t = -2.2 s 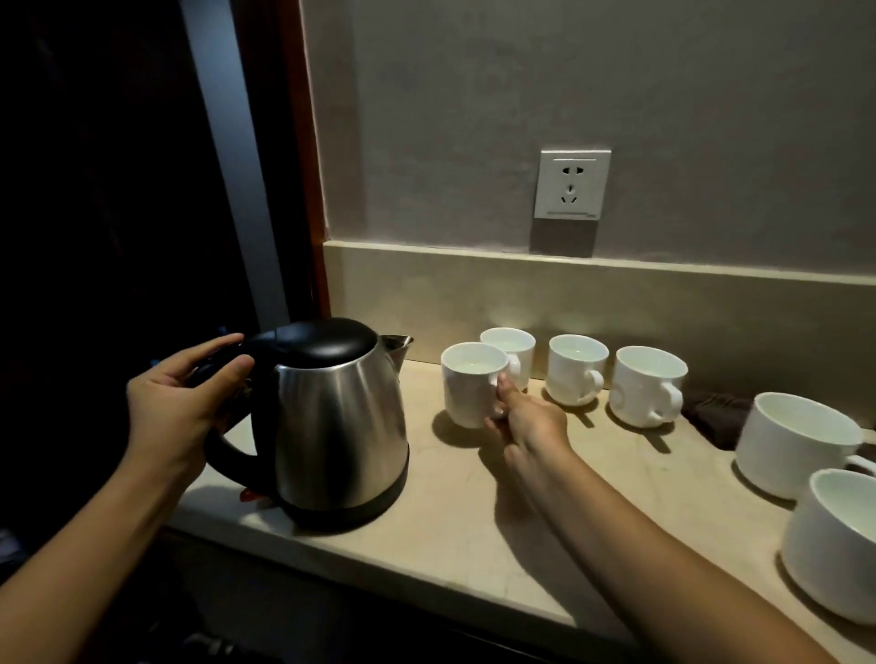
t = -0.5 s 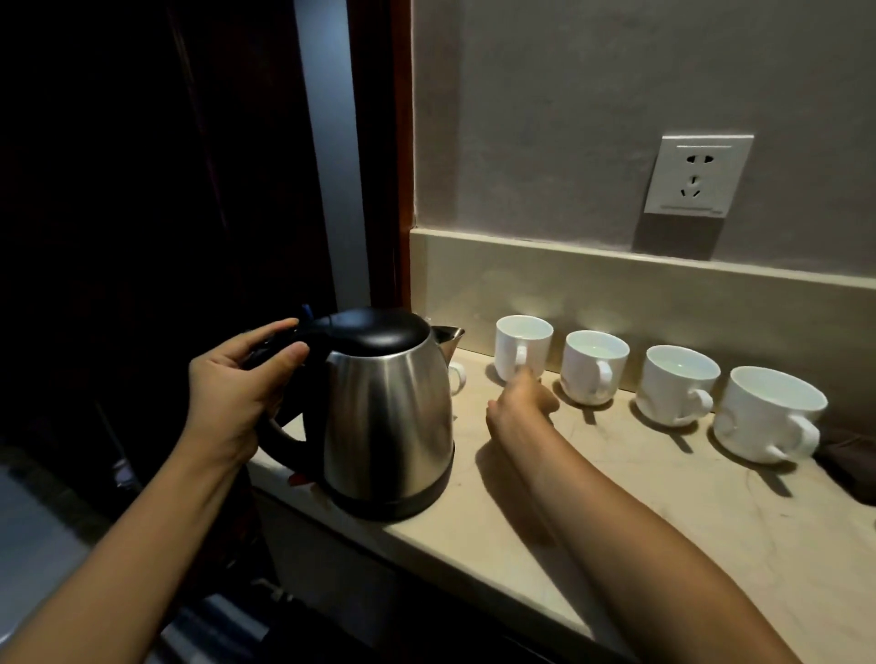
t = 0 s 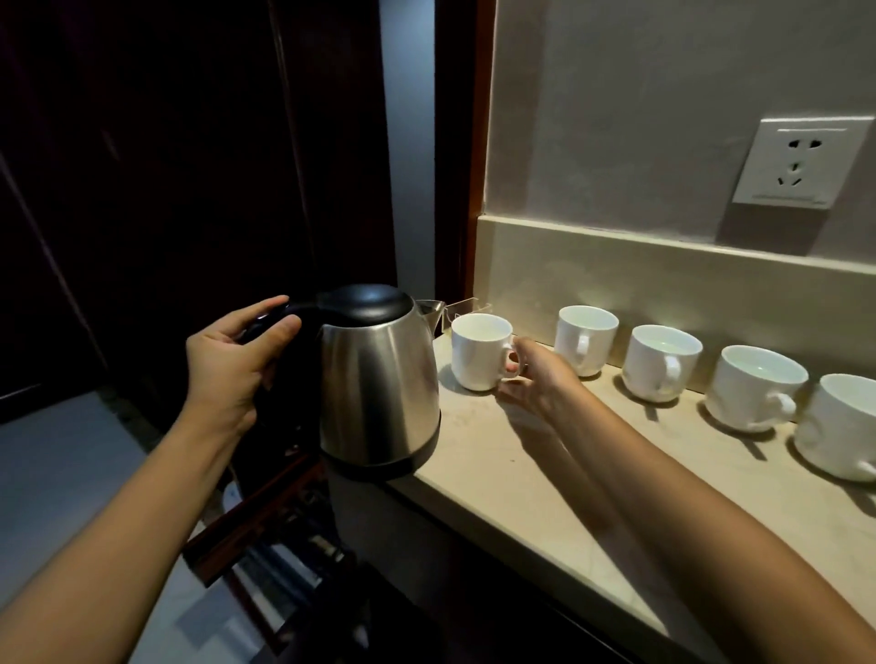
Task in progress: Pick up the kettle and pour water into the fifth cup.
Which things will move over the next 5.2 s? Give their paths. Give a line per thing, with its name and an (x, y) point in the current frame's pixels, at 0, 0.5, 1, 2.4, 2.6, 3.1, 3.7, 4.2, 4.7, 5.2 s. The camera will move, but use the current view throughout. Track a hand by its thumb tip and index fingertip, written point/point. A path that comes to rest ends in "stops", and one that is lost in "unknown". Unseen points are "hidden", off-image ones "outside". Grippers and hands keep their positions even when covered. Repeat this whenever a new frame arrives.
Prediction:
stainless steel kettle with black handle: (375, 382) (398, 377) (564, 391) (636, 368) (641, 364) (648, 360) (663, 355) (666, 352) (665, 355) (647, 368)
white ceramic cup: (480, 352) (529, 347) (735, 470) (778, 500) (774, 498) stops
left hand: (295, 324)/(286, 293) (319, 314)/(308, 282) (497, 294)/(500, 263) (681, 287)/(706, 246) (711, 289)/(733, 251) (750, 289)/(776, 256) (783, 290)/(805, 263) (796, 285)/(821, 253) (806, 295)/(825, 263) (764, 288)/(776, 257)
right hand: (507, 351)/(505, 351) (567, 345)/(571, 345) (812, 471)/(800, 470) (848, 505)/(835, 513) (844, 504)/(833, 516) (840, 502)/(828, 512) (839, 500)/(836, 512) (837, 499)/(848, 519) (837, 494)/(833, 503) (838, 499)/(835, 505)

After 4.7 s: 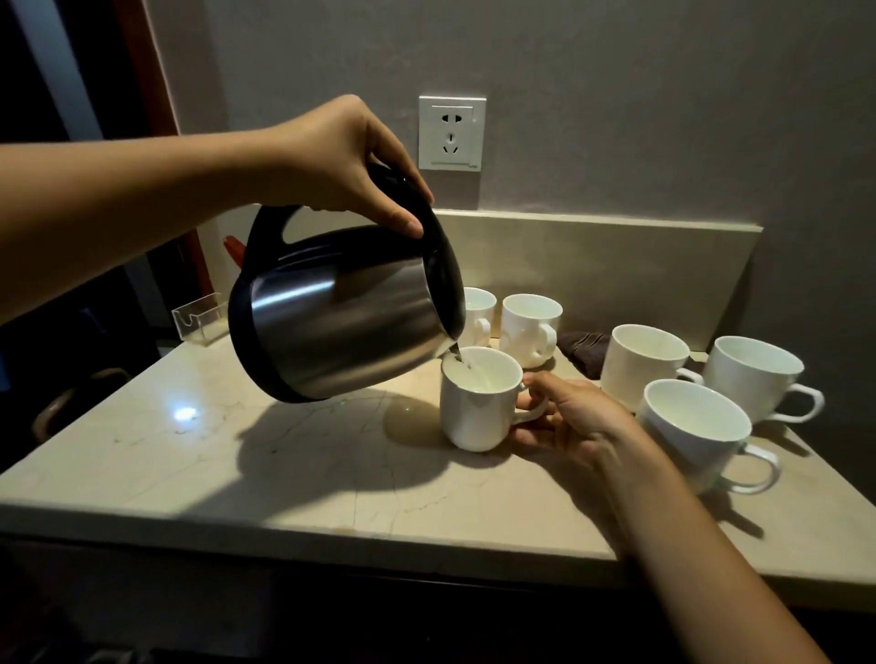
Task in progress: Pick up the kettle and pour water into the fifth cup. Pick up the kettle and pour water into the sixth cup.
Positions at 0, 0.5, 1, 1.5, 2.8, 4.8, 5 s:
stainless steel kettle with black handle: (348, 303) (340, 318) (339, 316) (343, 335) (338, 367) hidden (449, 394)
white ceramic cup: (480, 398) (480, 398) (478, 398) (478, 394) (526, 352) (525, 365) (525, 365)
left hand: (424, 229)/(442, 203) (400, 228)/(414, 203) (389, 222)/(401, 194) (302, 239)/(299, 209) (251, 298)/(257, 274) unknown
right hand: (514, 380)/(513, 387) (515, 383)/(514, 388) (512, 382)/(514, 390) (517, 380)/(515, 390) (570, 366)/(575, 377) unknown

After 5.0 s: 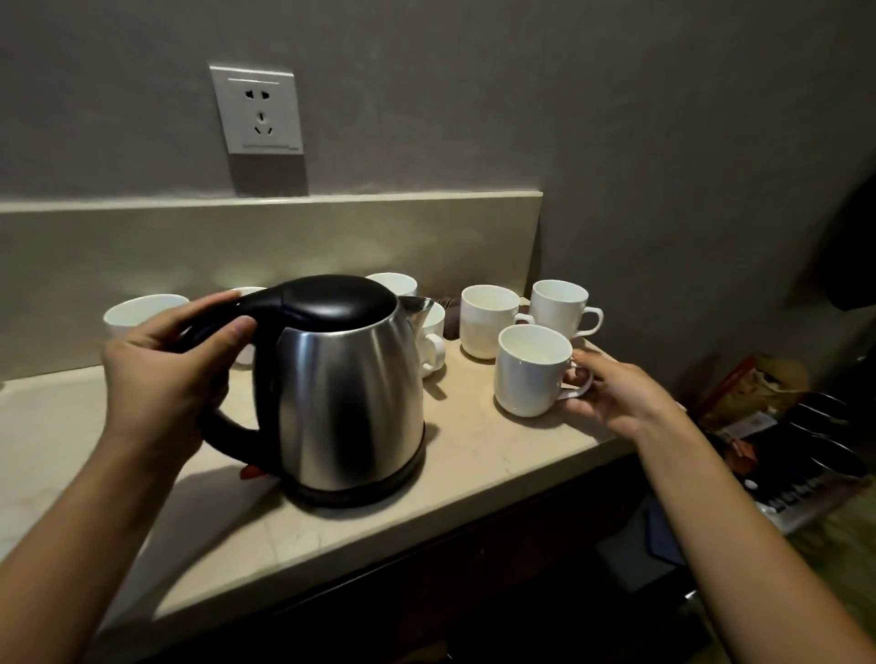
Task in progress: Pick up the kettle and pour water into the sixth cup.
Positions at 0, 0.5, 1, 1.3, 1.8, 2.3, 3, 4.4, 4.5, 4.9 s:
stainless steel kettle with black handle: (344, 390) (192, 406) outside outside outside outside outside outside outside outside
white ceramic cup: (531, 370) (406, 378) (218, 434) (199, 441) (201, 452) (201, 453) (202, 463) (239, 440) (248, 435) (277, 413)
left hand: (244, 320)/(238, 292) (40, 316)/(34, 273) outside outside outside outside outside outside outside outside
right hand: (566, 355)/(558, 354) (442, 345)/(439, 355) (254, 386)/(256, 398) (233, 388)/(228, 401) (235, 397)/(233, 414) (238, 396)/(236, 412) (241, 403)/(237, 421) (276, 390)/(275, 403) (284, 387)/(285, 401) (313, 369)/(314, 383)

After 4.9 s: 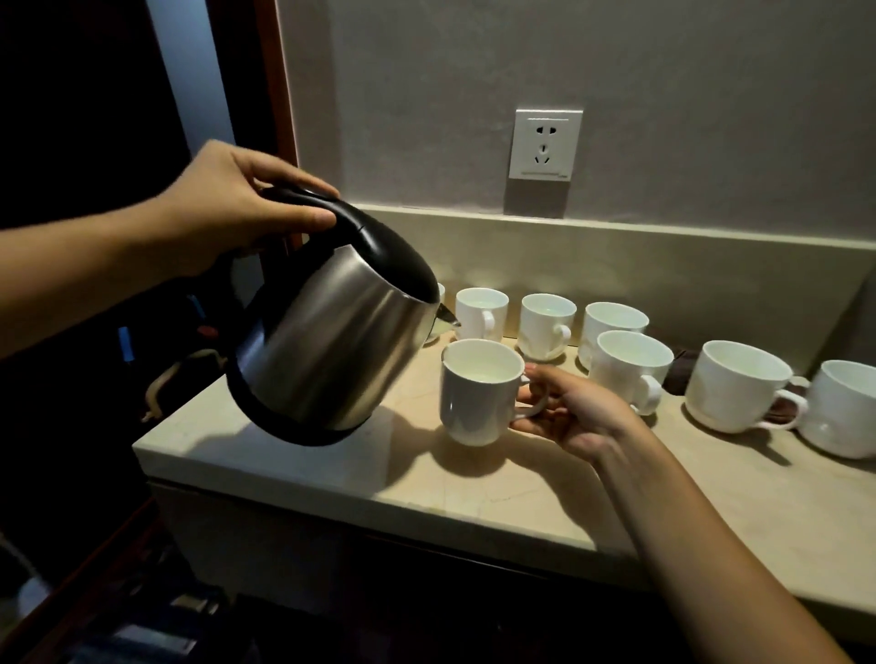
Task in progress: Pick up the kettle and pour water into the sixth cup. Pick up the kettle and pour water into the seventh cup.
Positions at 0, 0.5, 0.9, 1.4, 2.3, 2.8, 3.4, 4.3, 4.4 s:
stainless steel kettle with black handle: (335, 331) (369, 350) (398, 360) (401, 361) (512, 389) (671, 434) (619, 435) (301, 359) (287, 353)
white ceramic cup: (480, 390) (520, 373) (533, 361) (526, 358) (545, 361) (557, 364) stops
white ceramic cup: (735, 386) (735, 386) (735, 386) (735, 386) (735, 386) (771, 366) (768, 418) (473, 407) (452, 404)
left hand: (331, 218)/(339, 191) (324, 254)/(323, 232) (341, 281)/(342, 261) (339, 292)/(344, 269) (451, 301)/(452, 279) (619, 334)/(615, 304) (558, 337)/(555, 301) (307, 262)/(312, 214) (301, 257)/(310, 208)
right hand: (519, 368)/(516, 380) (559, 361)/(552, 369) (572, 359)/(565, 381) (567, 360)/(549, 380) (747, 385)/(740, 391) (779, 403)/(775, 404) (813, 423)/(817, 429) (517, 397)/(511, 403) (493, 392)/(490, 398)

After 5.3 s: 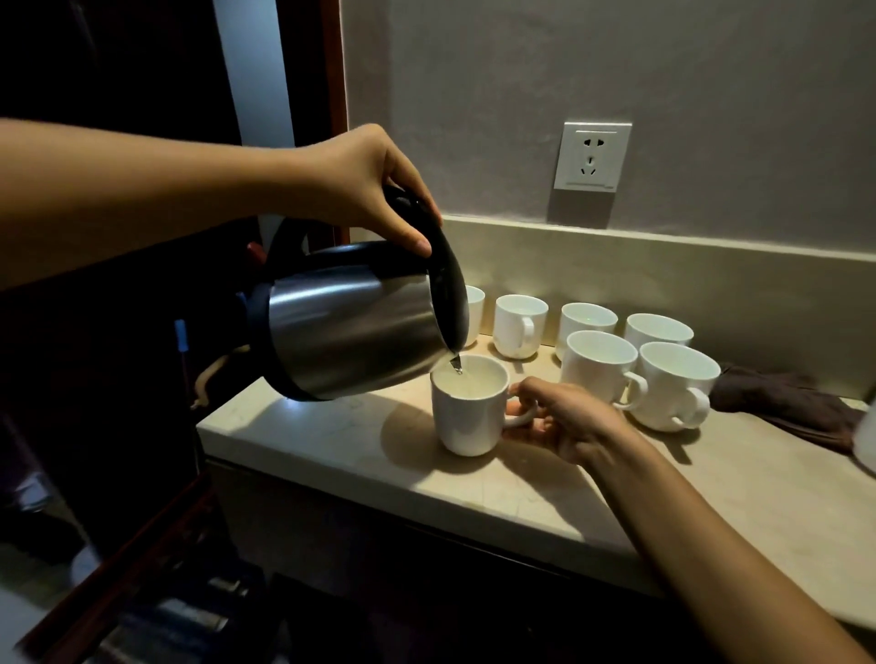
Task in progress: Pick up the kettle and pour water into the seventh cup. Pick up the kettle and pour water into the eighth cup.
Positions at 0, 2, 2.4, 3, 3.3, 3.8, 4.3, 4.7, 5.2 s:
stainless steel kettle with black handle: (359, 315) hidden (373, 282) (398, 329) (406, 353) (412, 357) (423, 362) (424, 364) (491, 380)
white ceramic cup: (469, 405) (475, 407) (494, 401) (526, 385) (529, 368) (516, 355) stops
right hand: (507, 394)/(504, 400) (507, 402)/(511, 412) (528, 399)/(528, 406) (552, 383)/(552, 388) (545, 365)/(545, 376) (524, 352)/(515, 368) (639, 383)/(635, 384) (602, 386)/(604, 392) (719, 400)/(723, 398)

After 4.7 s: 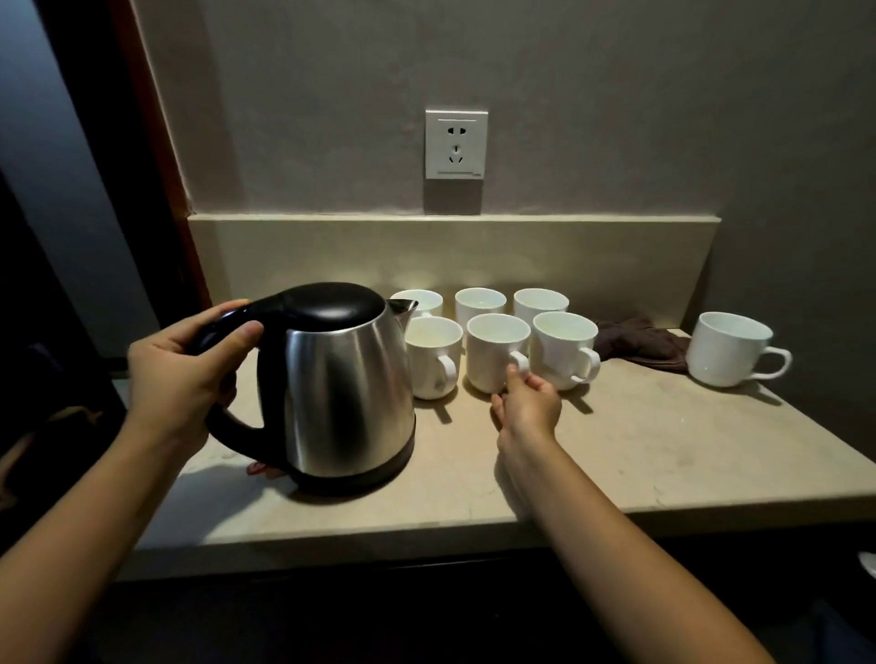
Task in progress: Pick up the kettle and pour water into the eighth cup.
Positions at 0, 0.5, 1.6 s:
stainless steel kettle with black handle: (341, 389) (419, 389) (763, 392)
white ceramic cup: (727, 349) (727, 349) (751, 346)
left hand: (252, 324)/(245, 297) (323, 317)/(327, 296) (696, 307)/(660, 271)
right hand: (512, 365)/(514, 369) (611, 357)/(612, 354) (749, 345)/(745, 355)

